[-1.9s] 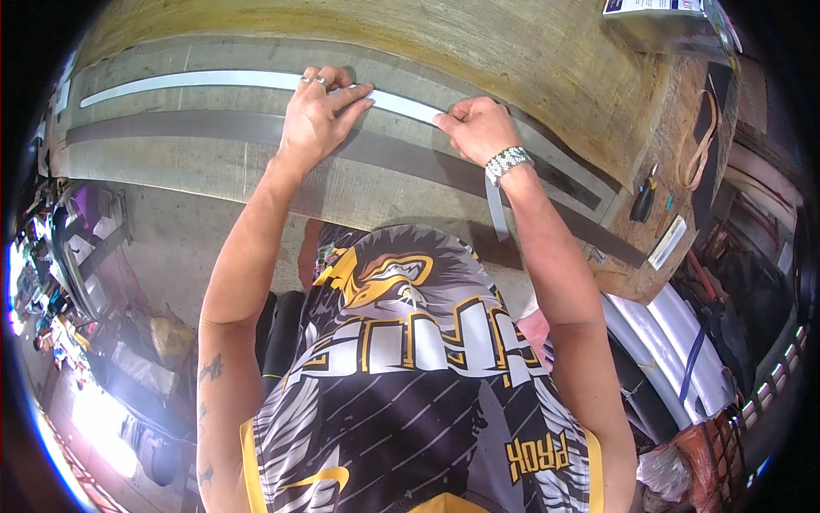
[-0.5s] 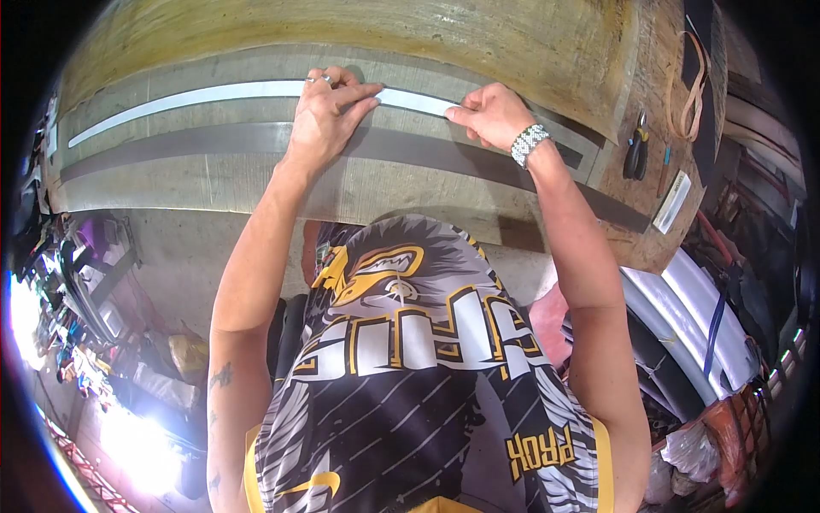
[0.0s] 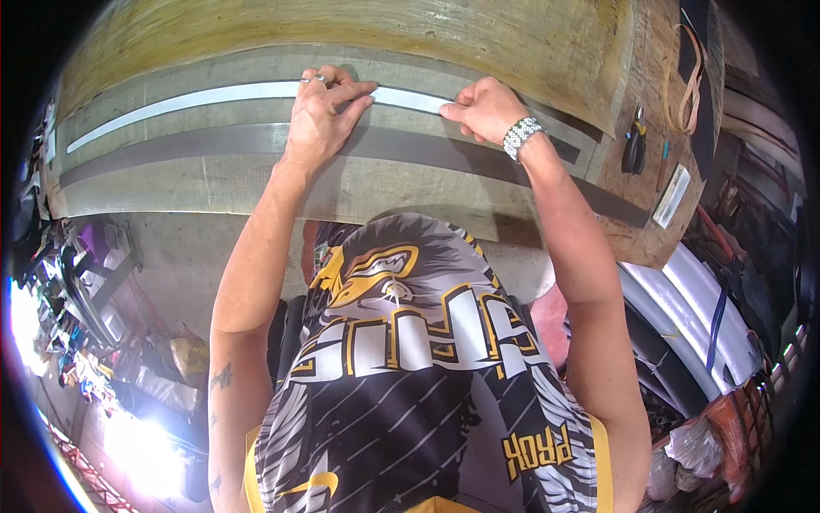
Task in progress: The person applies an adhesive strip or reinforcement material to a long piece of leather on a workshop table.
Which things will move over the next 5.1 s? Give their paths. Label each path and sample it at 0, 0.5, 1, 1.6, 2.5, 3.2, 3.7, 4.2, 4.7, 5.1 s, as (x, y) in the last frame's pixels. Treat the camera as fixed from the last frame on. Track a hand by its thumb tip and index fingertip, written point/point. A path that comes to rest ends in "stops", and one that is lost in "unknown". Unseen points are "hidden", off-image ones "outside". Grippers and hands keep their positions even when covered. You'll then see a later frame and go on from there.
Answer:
long white reinforcement strip: (263, 90) (264, 89) (265, 90) (291, 89) (297, 86) (311, 86) (326, 85) (330, 85) stops
left hand: (367, 102)/(372, 85) (369, 101)/(372, 87) (429, 111)/(435, 90) (448, 116)/(455, 99) (453, 117)/(458, 102) (500, 131)/(509, 108) (509, 133)/(517, 118) (513, 134)/(520, 120) (514, 134)/(521, 120) (513, 134)/(525, 126)
right hand: (442, 109)/(461, 123) (443, 109)/(463, 127) (465, 114)/(474, 129) (511, 129)/(523, 144) (511, 126)/(524, 144) (530, 137)/(525, 145) (548, 143)/(544, 148) (548, 143)/(545, 150) (547, 140)/(545, 150) (573, 143)/(566, 150)

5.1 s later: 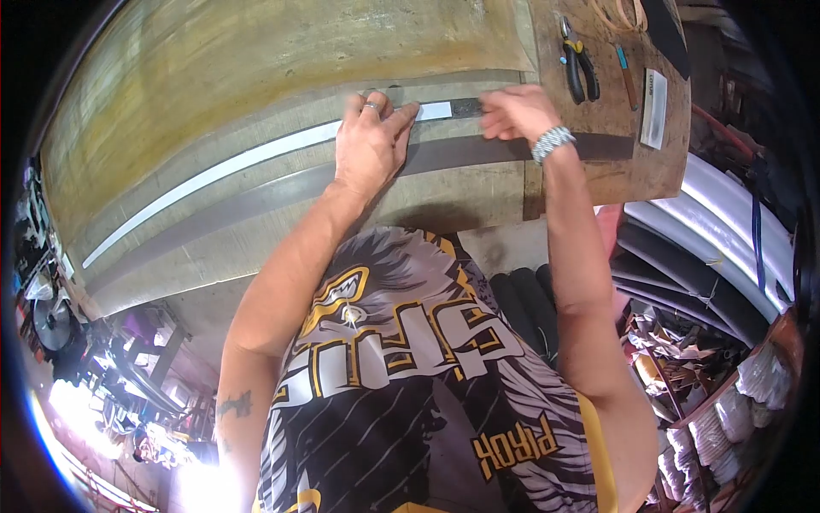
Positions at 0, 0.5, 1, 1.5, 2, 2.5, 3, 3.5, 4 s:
left hand: (407, 123)/(414, 109) (407, 124)/(416, 108) (409, 122)/(416, 106) (406, 123)/(413, 105) (414, 168)/(398, 113) (206, 220)/(179, 186) (109, 249)/(94, 242) (89, 257)/(82, 261) (159, 225)/(136, 206)
right hand: (484, 98)/(487, 109) (492, 144)/(497, 125) (477, 146)/(459, 107) (473, 141)/(475, 102) (431, 150)/(438, 109) (433, 139)/(446, 105) (422, 108)/(480, 99) (427, 107)/(482, 100) (182, 228)/(175, 196)

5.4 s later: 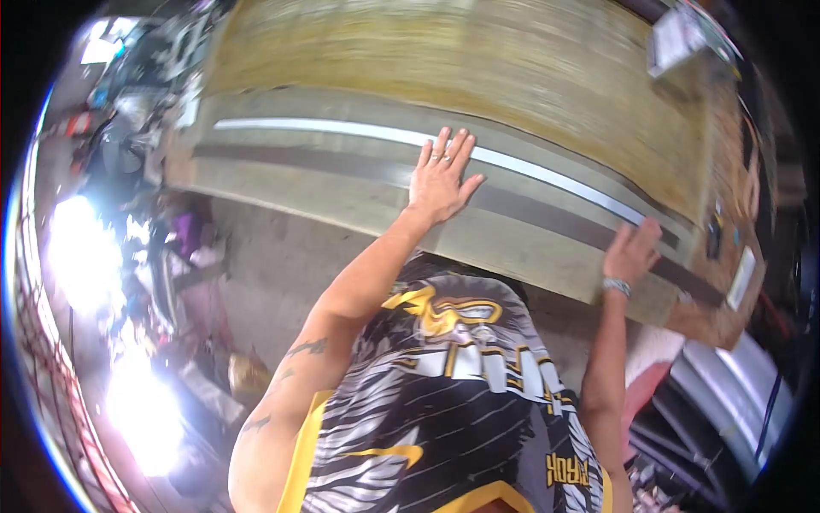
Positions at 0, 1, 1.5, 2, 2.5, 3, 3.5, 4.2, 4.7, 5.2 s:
orange measuring tape: (752, 173) (752, 173) (752, 173) (752, 173) (752, 173) (752, 173) (752, 173) (752, 173) (759, 180) (784, 350)
left hand: (475, 177)/(464, 136) (224, 118)/(211, 118) (425, 168)/(426, 130) (389, 159)/(389, 121) (423, 159)/(420, 123) (369, 149)/(353, 121) (484, 209)/(528, 156) (608, 170)/(617, 218) (496, 194)/(490, 217) (523, 233)/(507, 236)
right hand: (625, 226)/(651, 218) (646, 226)/(674, 233) (447, 177)/(460, 148) (595, 214)/(622, 200) (600, 213)/(631, 203) (624, 226)/(654, 221) (473, 168)/(457, 151) (547, 290)/(568, 264) (729, 189)/(735, 189) unknown

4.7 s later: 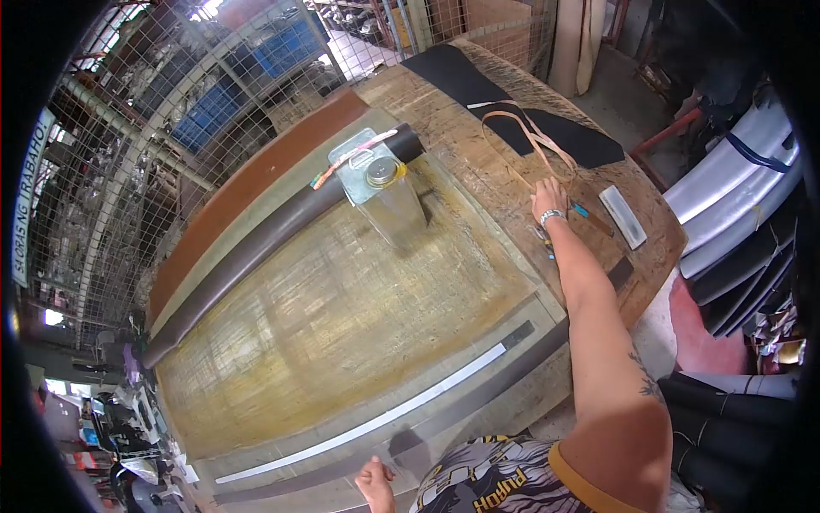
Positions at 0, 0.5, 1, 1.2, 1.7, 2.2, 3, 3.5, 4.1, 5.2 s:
orange measuring tape: (541, 145) (706, 178) hidden outside (390, 491) (343, 483) (285, 472) (285, 472) (312, 465) (300, 470)
left hand: (375, 459)/(386, 470) (411, 461)/(406, 468) outside/(431, 505) outside outside (266, 512)/(267, 512) (221, 486)/(225, 488) stops

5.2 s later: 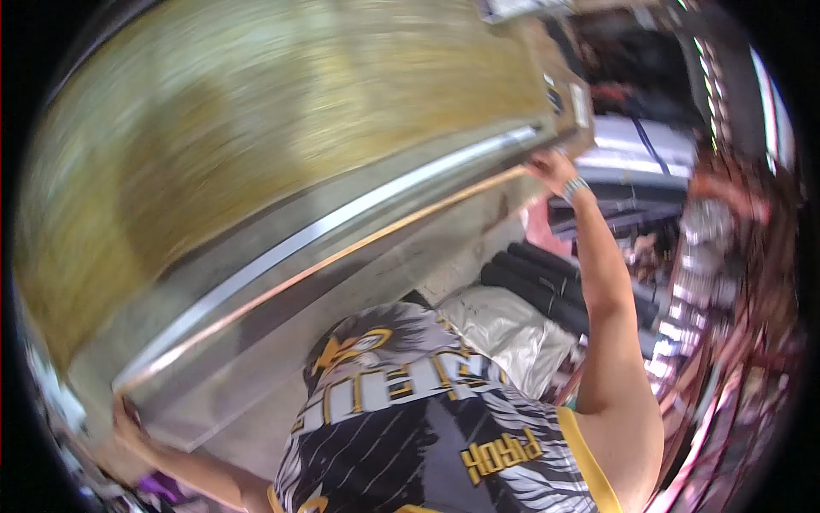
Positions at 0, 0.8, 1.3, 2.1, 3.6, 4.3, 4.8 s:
orange measuring tape: (365, 240) (434, 178) (431, 179) (431, 177) (329, 234) (327, 235) (305, 253)
left hand: (118, 401)/(119, 397) (129, 345)/(137, 352) (133, 326)/(140, 333) (133, 319)/(139, 323) (118, 400)/(120, 403) (119, 395)/(119, 397) (139, 438)/(137, 429)
right hand: (527, 171)/(534, 168) (542, 134)/(546, 129) (543, 130)/(547, 126) (545, 129)/(551, 126) (538, 128)/(544, 127) (554, 133)/(558, 131) (591, 131)/(594, 127)

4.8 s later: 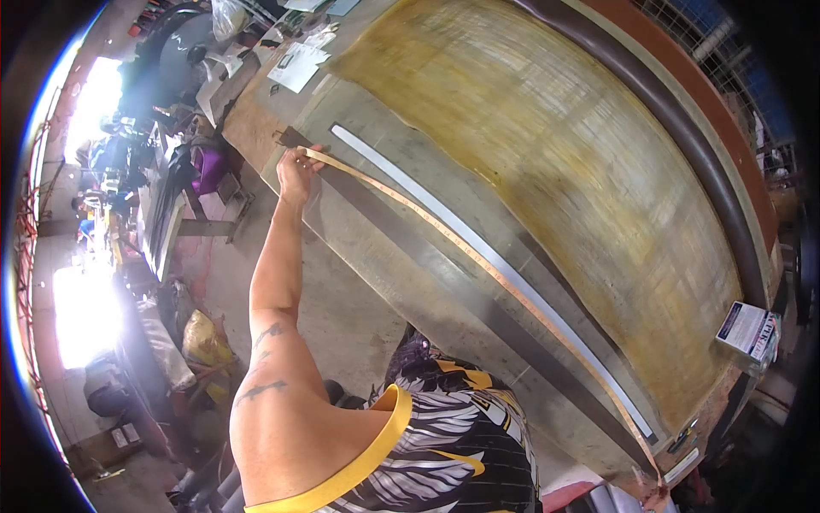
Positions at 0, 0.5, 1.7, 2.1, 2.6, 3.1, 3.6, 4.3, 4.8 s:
orange measuring tape: (515, 290) (466, 328) (540, 469) (554, 476) outside (606, 505) outside (736, 398) (716, 409)
left hand: (299, 149)/(306, 148) (273, 161)/(282, 159) (327, 142)/(341, 137) (557, 431)/(552, 427) outside (622, 465)/(620, 465) (629, 453)/(622, 457) (642, 436)/(652, 428) (640, 439)/(651, 433)
right hand: (669, 480)/(673, 481) outside outside outside outside/(562, 509) outside unknown

